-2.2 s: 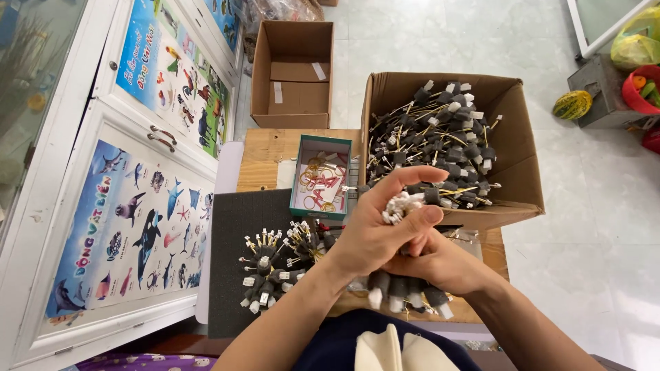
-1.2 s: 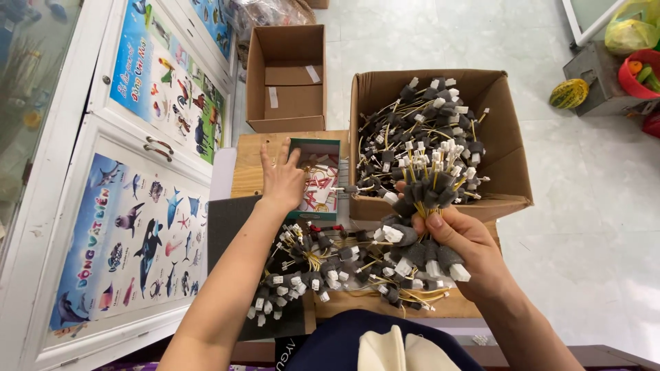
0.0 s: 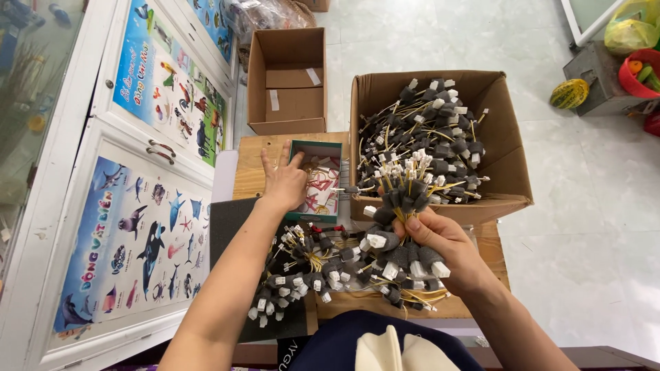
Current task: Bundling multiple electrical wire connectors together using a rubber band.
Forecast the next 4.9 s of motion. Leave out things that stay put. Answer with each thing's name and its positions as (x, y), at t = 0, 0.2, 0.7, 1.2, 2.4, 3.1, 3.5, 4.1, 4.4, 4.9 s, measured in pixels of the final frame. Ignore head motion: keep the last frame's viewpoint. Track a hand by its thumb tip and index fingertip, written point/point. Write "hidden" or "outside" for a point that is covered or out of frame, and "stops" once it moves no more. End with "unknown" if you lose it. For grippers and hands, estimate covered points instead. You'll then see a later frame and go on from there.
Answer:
bundle of yellow wires with grey foam and white connectors: (405, 220) (402, 219) (404, 219) (398, 225) (396, 233) (407, 224) (407, 216) (359, 254) (433, 163) (429, 172)
thin rubber band: hidden hidden (313, 176) (366, 194) (383, 246) (401, 221) (396, 211) (401, 190) (404, 177) (393, 158)
left hand: (299, 192)/(299, 190) (294, 194)/(295, 194) (308, 183)/(304, 183) (360, 206)/(360, 192) (379, 282)/(377, 261) (377, 226)/(385, 223) (378, 221)/(376, 221) (400, 219)/(443, 169) (398, 232)/(406, 154) (360, 146)/(334, 98)
right hand: (412, 220)/(402, 237) (409, 220)/(399, 237) (409, 220)/(401, 237) (407, 224)/(386, 229) (397, 238)/(388, 243) (415, 221)/(410, 237) (419, 210)/(402, 216) (361, 255)/(351, 243) (431, 172)/(427, 181) (429, 175)/(414, 189)

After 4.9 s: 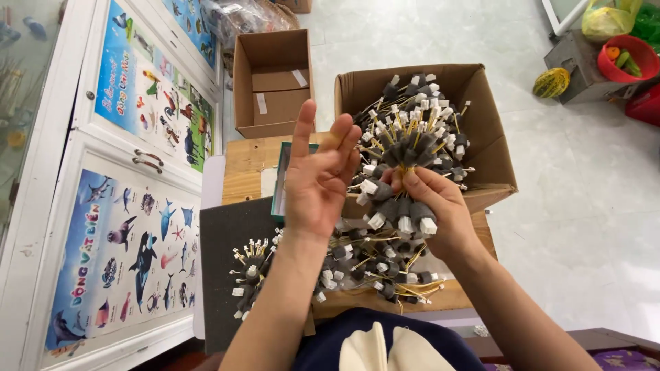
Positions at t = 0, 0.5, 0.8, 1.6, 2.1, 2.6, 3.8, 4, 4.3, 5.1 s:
bundle of yellow wires with grey foam and white connectors: (404, 171) (395, 167) (372, 179) (228, 275) (243, 252) stops
thin rubber band: (373, 158) (381, 166) (372, 176) hidden hidden hidden hidden hidden hidden hidden
bundle of yellow wires with grey foam and white connectors: hidden hidden hidden (410, 178) (357, 180) (366, 171) (392, 161) (388, 157) (394, 165) (357, 114)
left hand: (340, 148)/(312, 102) (356, 163)/(324, 117) (364, 176)/(343, 145) (244, 237)/(231, 223) (231, 234)/(236, 231) (340, 162)/(339, 148) (376, 187)/(375, 180) (360, 153)/(362, 164) (414, 206)/(409, 180) (373, 122)/(368, 131)
right hand: (411, 173)/(397, 187) (401, 170)/(389, 182) (382, 178)/(365, 184) (416, 176)/(412, 171) (374, 191)/(341, 181) (371, 187)/(361, 183) (406, 138)/(392, 136) (403, 141)/(397, 138) (421, 125)/(431, 133) (423, 130)/(400, 136)

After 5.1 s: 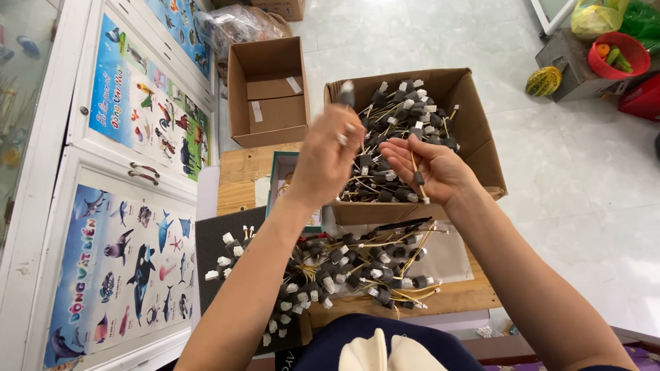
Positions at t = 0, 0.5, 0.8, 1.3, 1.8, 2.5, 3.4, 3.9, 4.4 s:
bundle of yellow wires with grey foam and white connectors: (345, 122) (393, 157) (292, 109) (320, 156) (342, 158) (305, 159) (369, 143) (349, 133) (380, 147)
left hand: (361, 128)/(357, 138) (403, 165)/(406, 160) (281, 82)/(303, 91) (337, 116)/(338, 125) (355, 114)/(360, 130) (319, 113)/(318, 123) (383, 130)/(387, 108) (339, 90)/(350, 98) (394, 130)/(399, 111)
right hand: (414, 134)/(391, 141) (390, 133)/(378, 137) (381, 147)/(372, 138) (393, 162)/(366, 159) (404, 143)/(383, 112) (387, 154)/(381, 140) (406, 123)/(399, 119) (449, 125)/(446, 121) (439, 105)/(435, 104)

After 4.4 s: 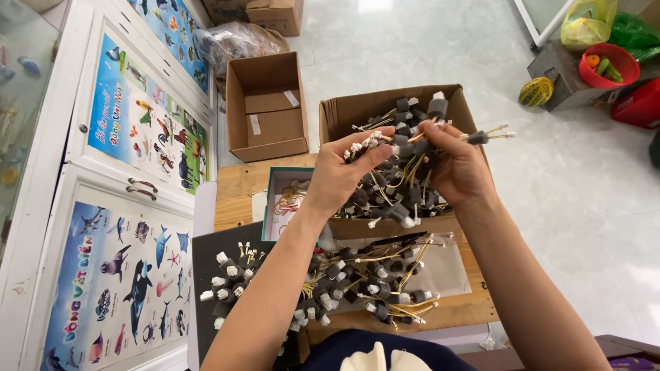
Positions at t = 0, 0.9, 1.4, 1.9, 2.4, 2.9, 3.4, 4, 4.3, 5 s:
bundle of yellow wires with grey foam and white connectors: (375, 168) (329, 151) (336, 156) (356, 162) (363, 176) (368, 174) (360, 175) (369, 175) (359, 175) (358, 172)
left hand: (389, 152)/(394, 133) (325, 118)/(341, 124) (316, 112)/(336, 120) (354, 126)/(372, 136) (392, 153)/(388, 137) (387, 146)/(390, 145) (373, 140)/(371, 162) (383, 145)/(389, 144) (362, 134)/(373, 137) (359, 136)/(371, 147)
right hand: (433, 125)/(429, 124) (404, 137)/(399, 137) (376, 161)/(380, 175) (384, 152)/(376, 154) (396, 146)/(394, 150) (397, 143)/(390, 151) (400, 171)/(393, 140) (393, 168)/(391, 155) (414, 138)/(410, 135) (405, 158)/(406, 138)

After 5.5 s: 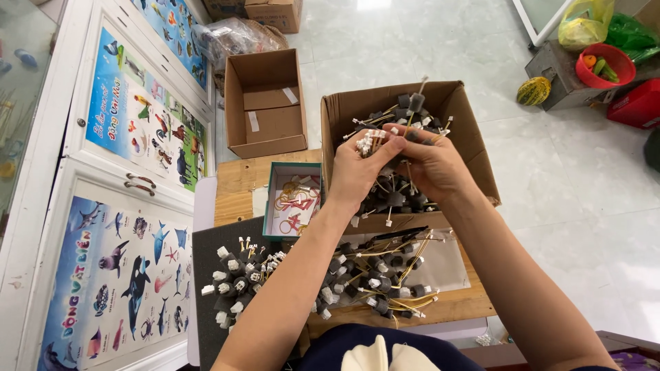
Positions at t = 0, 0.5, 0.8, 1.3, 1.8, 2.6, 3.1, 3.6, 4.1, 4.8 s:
bundle of yellow wires with grey foam and white connectors: (371, 170) (370, 170) (376, 172) (376, 173) (355, 170) (352, 168) (362, 172) (379, 175) (366, 167) (354, 166)
left hand: (398, 140)/(397, 138) (386, 138)/(391, 139) (401, 147)/(399, 142) (400, 149)/(394, 140) (349, 133)/(356, 133) (343, 133)/(357, 131) (366, 134)/(368, 137) (400, 150)/(389, 137) (365, 130)/(367, 144) (344, 126)/(356, 137)
right hand: (401, 137)/(391, 127) (404, 137)/(389, 126) (407, 138)/(385, 127) (406, 131)/(389, 122) (458, 97)/(450, 84) (395, 145)/(384, 133) (410, 113)/(394, 116) (397, 115)/(381, 107) (418, 126)/(415, 130) (423, 138)/(422, 136)

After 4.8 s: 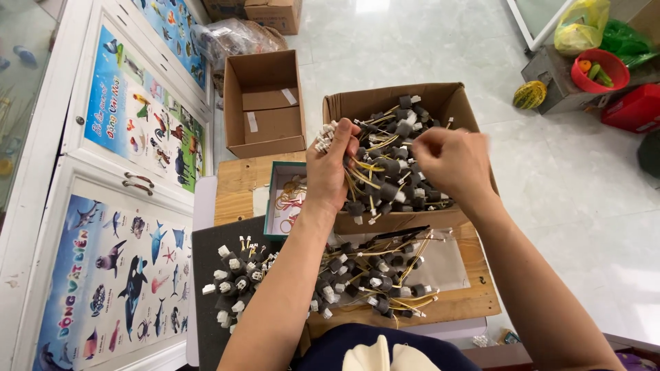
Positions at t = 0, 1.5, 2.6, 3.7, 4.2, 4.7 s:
bundle of yellow wires with grey foam and white connectors: (356, 165) (346, 146) (359, 152) (361, 151) (337, 145) (359, 153)
left hand: (347, 126)/(358, 136) (327, 105)/(338, 109) (324, 115)/(346, 110) (347, 115)/(364, 107) (309, 111)/(326, 105) (352, 114)/(368, 111)
right hand: (424, 138)/(424, 136) (371, 184)/(385, 176) (397, 135)/(404, 129) (397, 166)/(382, 153) (441, 106)/(435, 115) (387, 137)/(382, 123)

